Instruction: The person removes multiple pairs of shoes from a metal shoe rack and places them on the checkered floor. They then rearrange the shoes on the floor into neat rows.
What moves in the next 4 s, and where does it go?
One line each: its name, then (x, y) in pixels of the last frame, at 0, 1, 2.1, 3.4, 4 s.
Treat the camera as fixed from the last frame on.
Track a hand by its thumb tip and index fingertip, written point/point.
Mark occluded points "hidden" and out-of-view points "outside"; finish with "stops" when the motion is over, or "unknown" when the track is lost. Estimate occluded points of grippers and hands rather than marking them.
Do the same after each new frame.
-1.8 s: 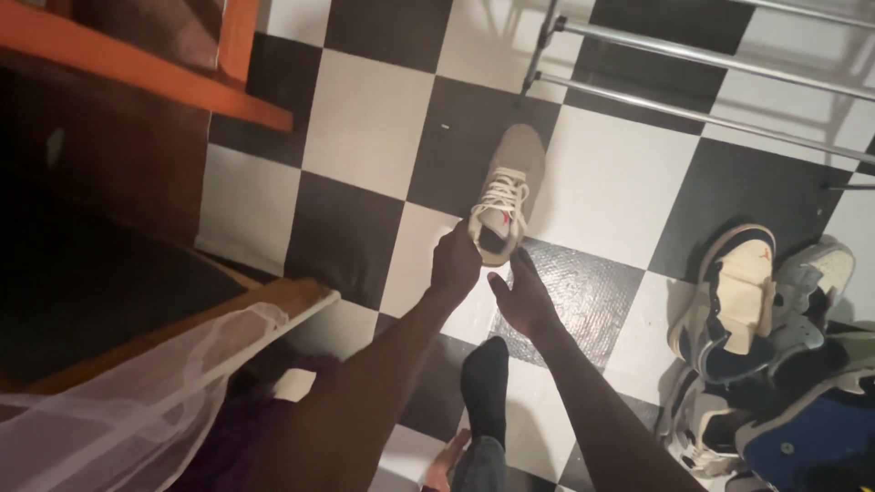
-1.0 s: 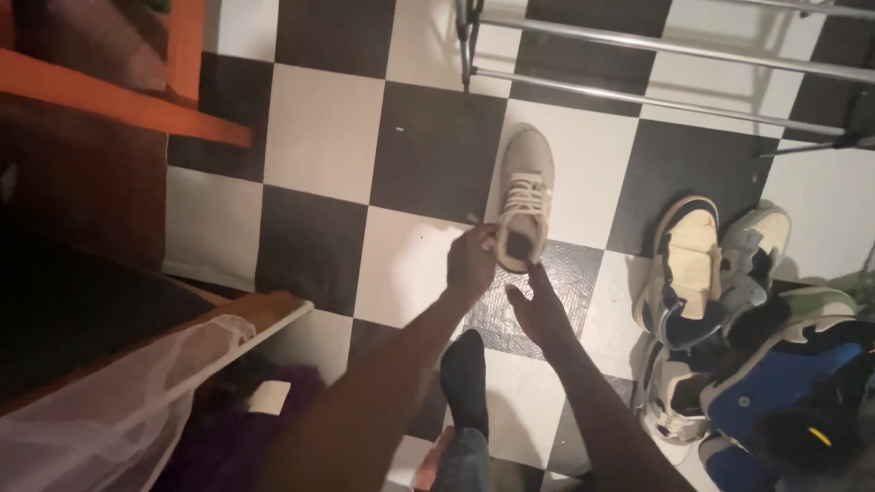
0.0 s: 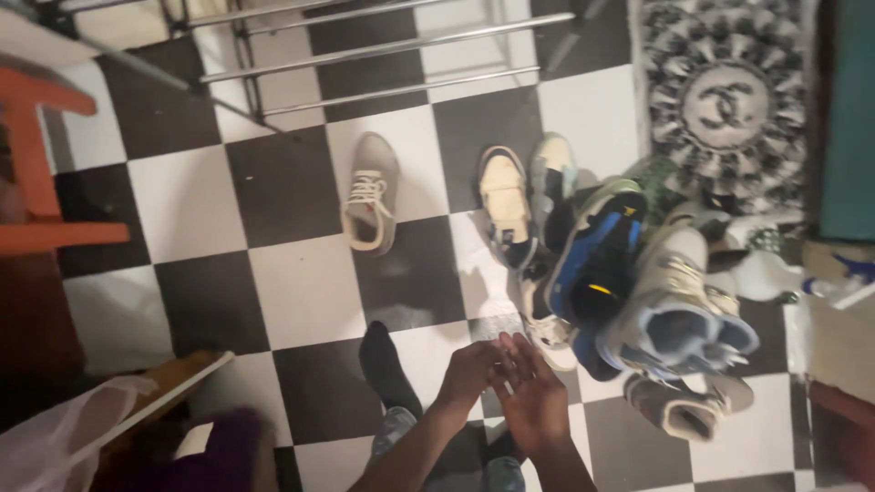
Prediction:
grey sneaker with cream laces: (688, 402) (688, 402) (688, 402) (702, 389) (688, 459)
left hand: (496, 349)/(506, 355) (612, 387)/(615, 387) (557, 372)/(562, 369) (720, 429)/(715, 418) outside/(672, 484)
right hand: (538, 352)/(515, 335) (662, 403)/(637, 383) (613, 388)/(607, 395) (730, 483)/(708, 462) (666, 489)/(646, 464)

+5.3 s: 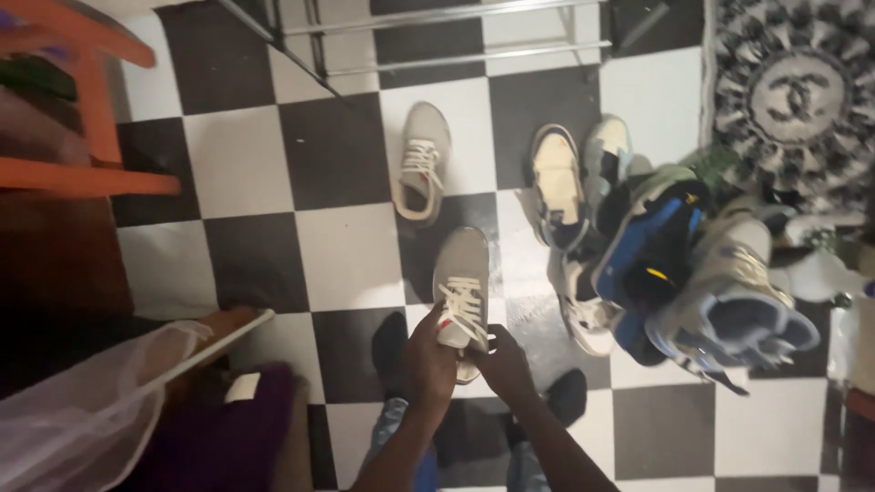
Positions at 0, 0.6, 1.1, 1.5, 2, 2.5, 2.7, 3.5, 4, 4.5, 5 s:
grey sneaker with cream laces: (422, 164) (425, 166) (394, 159) (389, 167) (392, 168) (374, 177) stops
grey sneaker with cream laces: (462, 298) (334, 182) (353, 166) (346, 168) (350, 165) (326, 175) stops
cream and navy sneaker: (558, 184) (558, 184) (558, 184) (558, 184) (558, 184) (558, 184) (558, 184) (558, 184) (558, 184) (591, 161) (590, 188)
left hand: (448, 330)/(442, 300) (328, 211)/(326, 187) (338, 196)/(342, 178) (331, 195)/(335, 172) (354, 200)/(343, 176) (438, 321)/(446, 318) (478, 321)/(486, 322) (483, 291)/(485, 292) (543, 222)/(490, 219) (596, 206)/(582, 155) (585, 228)/(567, 200)
right hand: (469, 348)/(480, 333) (425, 207)/(455, 208) (403, 182)/(414, 176) (405, 209)/(411, 188) (415, 217)/(419, 194) (512, 313)/(501, 302) (558, 337)/(543, 321) (695, 290)/(766, 265) (703, 353)/(667, 360) (644, 327)/(642, 318) (577, 336)/(570, 334)

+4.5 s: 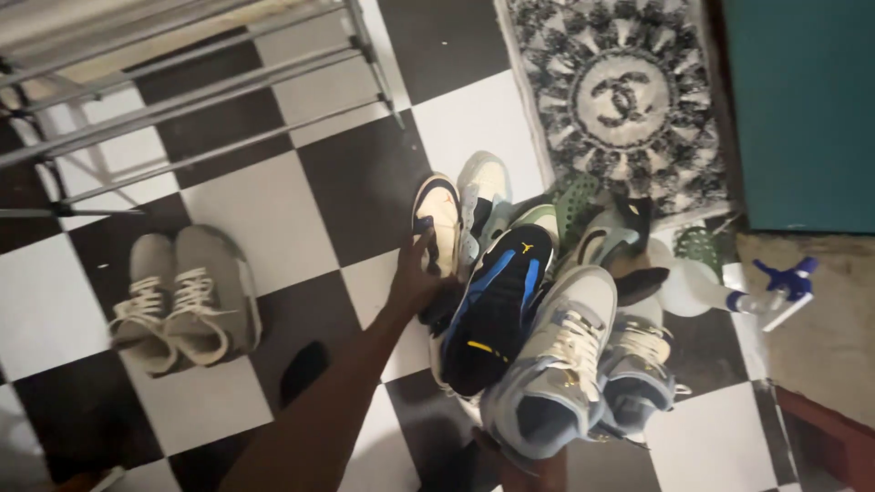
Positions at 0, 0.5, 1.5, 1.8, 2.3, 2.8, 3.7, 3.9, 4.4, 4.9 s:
grey sneaker with cream laces: (215, 295) (215, 295) (215, 295) (215, 295) (215, 295) (215, 295) (253, 278) stops
grey sneaker with cream laces: (148, 303) (148, 303) (148, 303) (148, 303) (148, 303) (151, 294) (200, 290) stops
metal shoe rack: (191, 96) (191, 96) outside (197, 11) (225, 133) stops
cream and navy sneaker: (436, 232) (446, 260) (437, 248) stops
left hand: (458, 277)/(428, 226) (451, 307)/(431, 272) outside outside (122, 354)/(106, 343) (174, 330)/(151, 330) (222, 338)/(216, 323) (270, 376)/(279, 380) (420, 419)/(425, 425) (476, 335)/(460, 325)
right hand: (526, 422)/(533, 397) (470, 438)/(468, 430) outside (492, 62)/(504, 59) (341, 295)/(353, 272) (245, 344)/(269, 321) (289, 323)/(293, 300) (312, 362)/(322, 341) (470, 452)/(464, 426) (477, 411)/(466, 386)

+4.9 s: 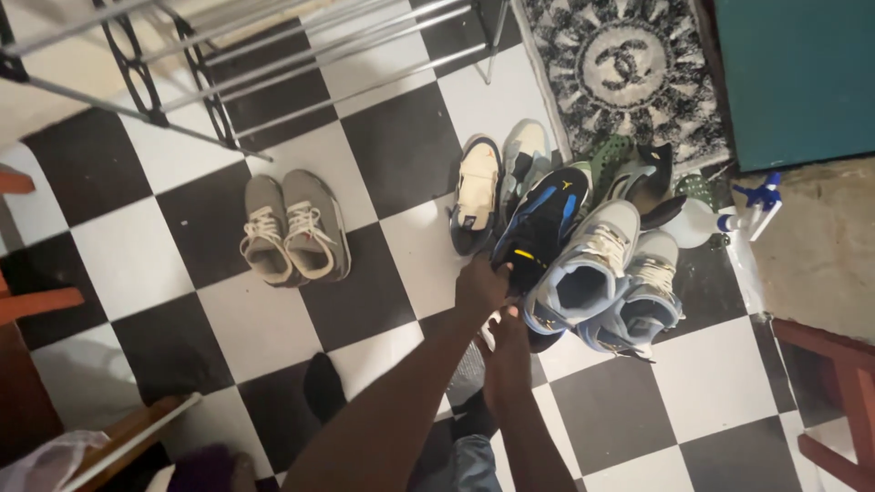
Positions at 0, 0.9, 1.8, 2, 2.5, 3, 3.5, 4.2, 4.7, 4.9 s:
grey sneaker with cream laces: (314, 227) (314, 227) (309, 219) (309, 216) (273, 219) (282, 230) stops
grey sneaker with cream laces: (267, 231) (267, 231) (262, 228) (262, 228) (237, 239) stops
black and blue sneaker: (543, 228) (373, 231) (327, 191) (327, 191) (327, 191) (327, 191) (321, 195) (326, 209) stops
black and blue sneaker: (543, 332) (543, 332) (543, 332) (543, 332) (543, 332) (543, 332) (543, 332) (543, 332) (570, 279) (577, 282)
left hand: (510, 262)/(496, 257) (386, 281)/(386, 273) (277, 265)/(272, 278) (275, 268)/(277, 276) (248, 285)/(252, 290) (248, 278)/(248, 278) (327, 283)/(329, 284) (361, 286)/(368, 276) (517, 318)/(527, 311) (550, 326)/(553, 320)
right hand: (513, 316)/(502, 302) (414, 276)/(420, 280) (321, 260)/(328, 237) (330, 257)/(332, 231) (295, 260)/(293, 231) (339, 271)/(340, 263) (362, 237)/(368, 219) (369, 281)/(365, 273) (540, 340)/(573, 340) (550, 342)/(575, 337)

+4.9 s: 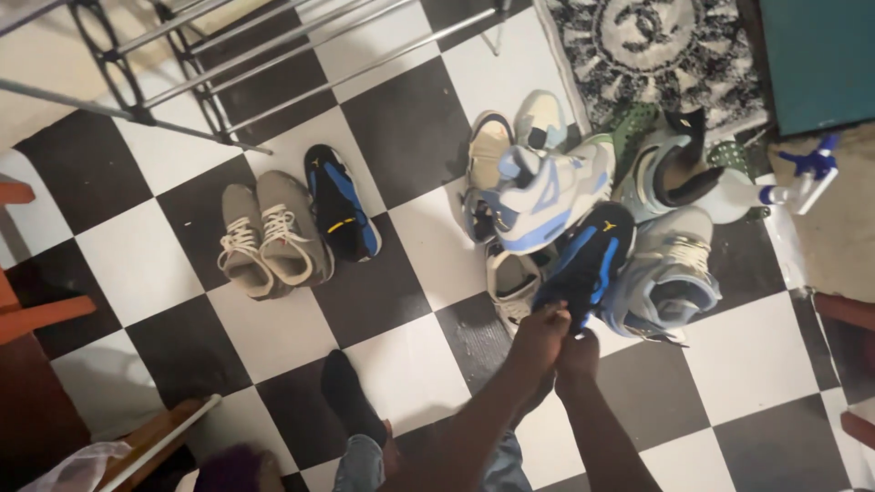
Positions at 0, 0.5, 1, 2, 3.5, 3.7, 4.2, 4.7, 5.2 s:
black and blue sneaker: (588, 268) (533, 316) (415, 240) (365, 197) stops
grey and light blue sneaker: (550, 194) (550, 194) (550, 194) (550, 194) (531, 212) (523, 206) (559, 243) (613, 281) (737, 363)
left hand: (564, 317)/(567, 310) (520, 388)/(522, 375) (418, 272)/(416, 264) (352, 270)/(374, 256) (482, 226)/(485, 230) (505, 241)/(508, 237) (531, 312)/(516, 293) (607, 336)/(591, 269) (728, 416)/(700, 387)
right hand: (563, 330)/(587, 324) (524, 368)/(531, 357) (440, 297)/(441, 292) (409, 277)/(402, 268) (532, 265)/(522, 271) (517, 249)/(513, 258) (537, 311)/(535, 317) (574, 361)/(574, 355) (705, 410)/(718, 425)

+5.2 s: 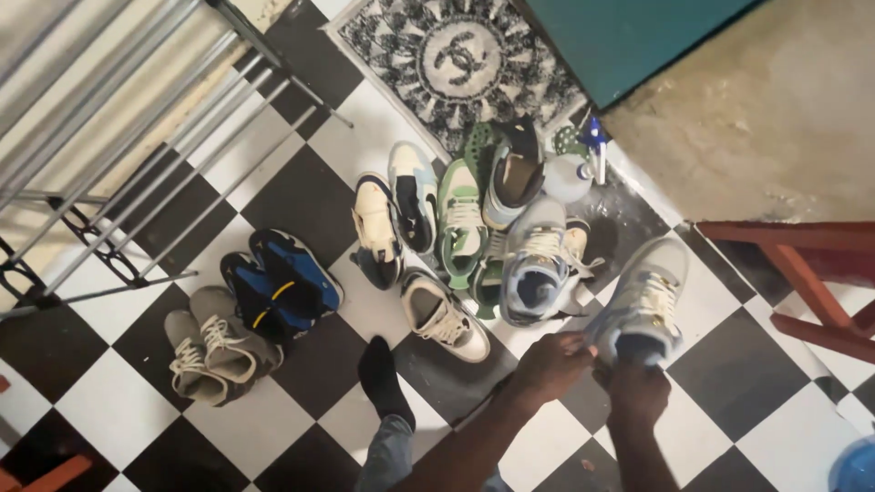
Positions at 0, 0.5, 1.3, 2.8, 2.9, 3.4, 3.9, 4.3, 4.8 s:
grey and light blue sneaker: (640, 303) (568, 313) stops
grey and light blue sneaker: (536, 264) (536, 264) (536, 264) (536, 264) (536, 264) (536, 264) (536, 264) (488, 249) (514, 261)
cream and navy sneaker: (376, 230) (376, 230) (356, 217) (338, 214) stops
left hand: (595, 356)/(581, 339) (525, 348)/(528, 356) (358, 246)/(347, 249) (391, 317)/(396, 316) (416, 341)/(421, 346) (516, 341)/(524, 346) (494, 340)/(499, 332) (517, 327)/(514, 315) (522, 317)/(521, 329)
right hand: (605, 355)/(624, 364) (549, 370)/(534, 356) (372, 268)/(373, 268) (462, 329)/(454, 321) (486, 339)/(476, 329) (554, 340)/(547, 333) (552, 338)/(544, 333) (529, 336)/(524, 331) (521, 348)/(516, 343)

